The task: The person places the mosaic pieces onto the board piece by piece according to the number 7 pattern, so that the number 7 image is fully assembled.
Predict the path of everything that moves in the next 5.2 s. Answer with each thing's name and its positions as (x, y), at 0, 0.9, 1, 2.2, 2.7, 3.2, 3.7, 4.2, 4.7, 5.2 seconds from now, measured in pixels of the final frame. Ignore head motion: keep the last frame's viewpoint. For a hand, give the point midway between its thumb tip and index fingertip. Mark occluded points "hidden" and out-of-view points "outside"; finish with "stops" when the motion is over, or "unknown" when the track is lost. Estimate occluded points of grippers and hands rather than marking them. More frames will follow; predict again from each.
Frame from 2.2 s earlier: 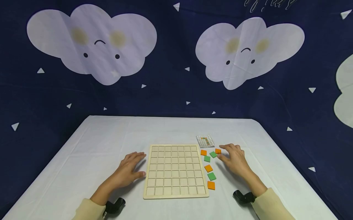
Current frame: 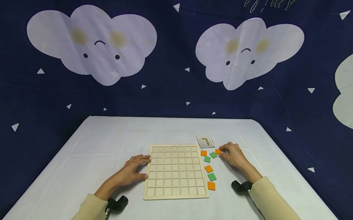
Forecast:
orange square tile: (218, 152) (219, 151) (219, 151) (211, 149) (200, 150) (191, 153) (184, 153) (179, 151) (175, 150) (170, 151)
right hand: (221, 152) (221, 152) (221, 152) (213, 150) (202, 151) (193, 155) (187, 154) (181, 151) (177, 151) (171, 152)

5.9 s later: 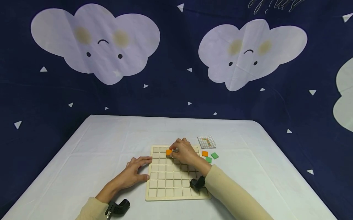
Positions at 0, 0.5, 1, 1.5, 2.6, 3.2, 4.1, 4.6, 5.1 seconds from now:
right hand: (170, 153) (171, 154) (171, 155) (171, 155) (183, 152) (195, 151) (206, 152) (211, 153) (213, 155)

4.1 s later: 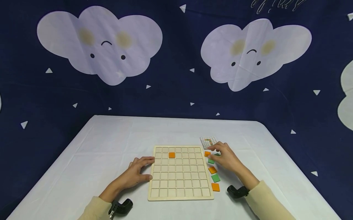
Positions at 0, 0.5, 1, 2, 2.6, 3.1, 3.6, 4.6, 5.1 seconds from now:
green square tile: (218, 155) (218, 155) (218, 155) (218, 157) (218, 157) (216, 157) (210, 155) (193, 154) (187, 155)
right hand: (209, 153) (213, 153) (216, 155) (218, 157) (219, 159) (219, 157) (211, 156) (195, 155) (189, 155)

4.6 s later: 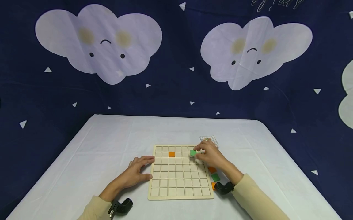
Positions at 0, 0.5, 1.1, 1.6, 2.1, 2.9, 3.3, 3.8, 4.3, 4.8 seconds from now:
green square tile: (193, 153) (187, 154) (181, 152) (179, 152) stops
right hand: (195, 154) (189, 154) (183, 153) (180, 153) (180, 154) (179, 156) (179, 155) (182, 152) (190, 152) (198, 153)

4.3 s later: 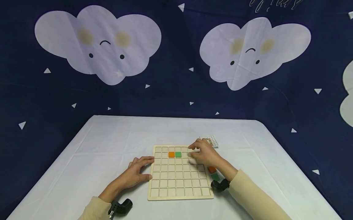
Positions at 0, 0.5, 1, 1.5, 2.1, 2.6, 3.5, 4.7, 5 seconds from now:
orange square tile: (207, 153) (207, 153) (207, 153) (207, 153) (207, 153) (207, 153) (207, 153) (193, 152) (188, 152)
right hand: (189, 152) (197, 153) (204, 155) (207, 154) (206, 153) (208, 154) (208, 154) (195, 153) (190, 153)

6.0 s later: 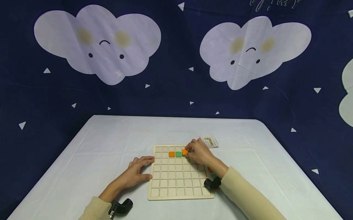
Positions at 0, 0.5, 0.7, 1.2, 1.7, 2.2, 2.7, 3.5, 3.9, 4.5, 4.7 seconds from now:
right hand: (186, 153) (187, 155) (186, 155) (186, 155) (188, 152) (196, 152) (206, 154) (214, 158) (214, 160) stops

